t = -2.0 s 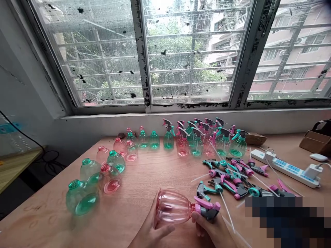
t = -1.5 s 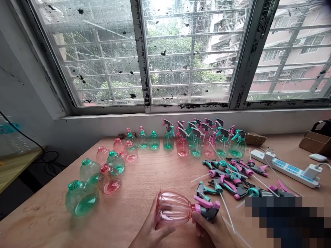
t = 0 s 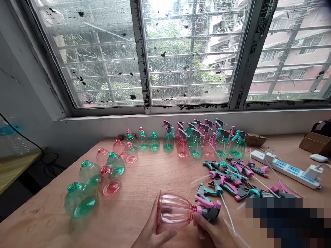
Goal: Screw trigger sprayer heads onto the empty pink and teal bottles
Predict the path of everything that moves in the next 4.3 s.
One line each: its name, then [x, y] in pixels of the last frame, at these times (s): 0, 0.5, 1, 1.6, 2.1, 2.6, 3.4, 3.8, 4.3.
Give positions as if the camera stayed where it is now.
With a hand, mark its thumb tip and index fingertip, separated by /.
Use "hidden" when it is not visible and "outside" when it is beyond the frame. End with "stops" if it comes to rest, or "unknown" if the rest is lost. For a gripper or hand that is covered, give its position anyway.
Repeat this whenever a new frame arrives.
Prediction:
right hand: [194, 211]/[192, 211] [195, 211]/[192, 210] [195, 212]/[192, 211] [194, 211]/[195, 225] [194, 211]/[195, 224] [194, 212]/[194, 225] [195, 210]/[195, 211] stops

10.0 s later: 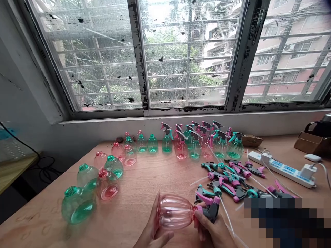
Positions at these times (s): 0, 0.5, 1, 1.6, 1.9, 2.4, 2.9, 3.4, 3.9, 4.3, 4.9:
left hand: [169, 232]/[158, 194] [170, 232]/[158, 194] [170, 231]/[160, 194] [170, 233]/[162, 194] [164, 225]/[158, 195] [170, 234]/[159, 194] [171, 234]/[162, 194] [171, 232]/[161, 194] [166, 226]/[161, 195] stops
right hand: [196, 210]/[195, 213] [194, 211]/[195, 213] [196, 209]/[197, 218] [197, 207]/[198, 215] [194, 212]/[195, 216] [196, 211]/[196, 212] [195, 211]/[196, 213] [194, 212]/[195, 214] [193, 214]/[192, 212] [193, 215]/[192, 215] [192, 217]/[192, 214]

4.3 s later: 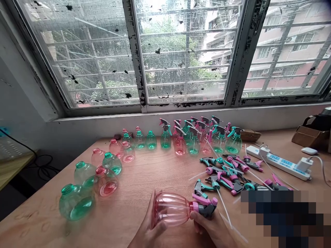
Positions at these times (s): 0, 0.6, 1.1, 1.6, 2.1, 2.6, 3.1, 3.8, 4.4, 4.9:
pink translucent bottle: [172, 209] [172, 208] [174, 207] [174, 208] [173, 215] [172, 208] [158, 166] [168, 145] stops
pink and grey trigger sprayer head: [206, 207] [206, 208] [207, 207] [208, 208] [205, 206] [202, 201] [154, 148] [166, 129] stops
left hand: [162, 222]/[157, 189] [163, 221]/[157, 189] [167, 224]/[157, 189] [165, 226]/[159, 190] [174, 234]/[165, 199] [170, 221]/[161, 193] [157, 171]/[155, 168] [168, 153]/[165, 149] [160, 147]/[158, 141] [156, 136]/[154, 131]
right hand: [191, 210]/[191, 210] [190, 212]/[190, 208] [193, 207]/[195, 219] [194, 207]/[195, 220] [194, 202]/[196, 223] [199, 213]/[191, 212] [187, 216]/[186, 218] [182, 220]/[183, 227] [185, 221]/[183, 222] [201, 206]/[196, 194]

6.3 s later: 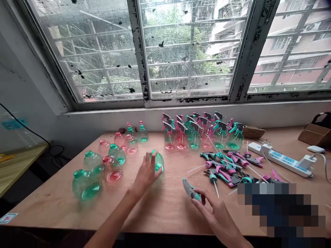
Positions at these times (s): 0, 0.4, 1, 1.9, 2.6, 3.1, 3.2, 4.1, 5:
teal translucent bottle: [157, 163] [180, 211] [180, 212] [168, 193] [174, 196] [172, 193] [173, 195] [172, 193] [174, 191]
teal and grey trigger sprayer head: [191, 191] [256, 190] [218, 192] [194, 184] [202, 182] [206, 189] [207, 192] [205, 197] [208, 192]
left hand: [162, 165]/[159, 153] [187, 220]/[184, 198] [188, 222]/[176, 189] [162, 192]/[163, 181] [173, 209]/[162, 179] [171, 201]/[159, 178] [171, 201]/[159, 178] [172, 202]/[165, 178] [175, 204]/[164, 177]
right hand: [194, 199]/[192, 195] [245, 207]/[251, 194] [216, 206]/[215, 191] [195, 194]/[191, 188] [207, 188]/[197, 198] [198, 196]/[191, 198] [197, 196]/[192, 196] [190, 198]/[190, 195] [194, 194]/[196, 194]

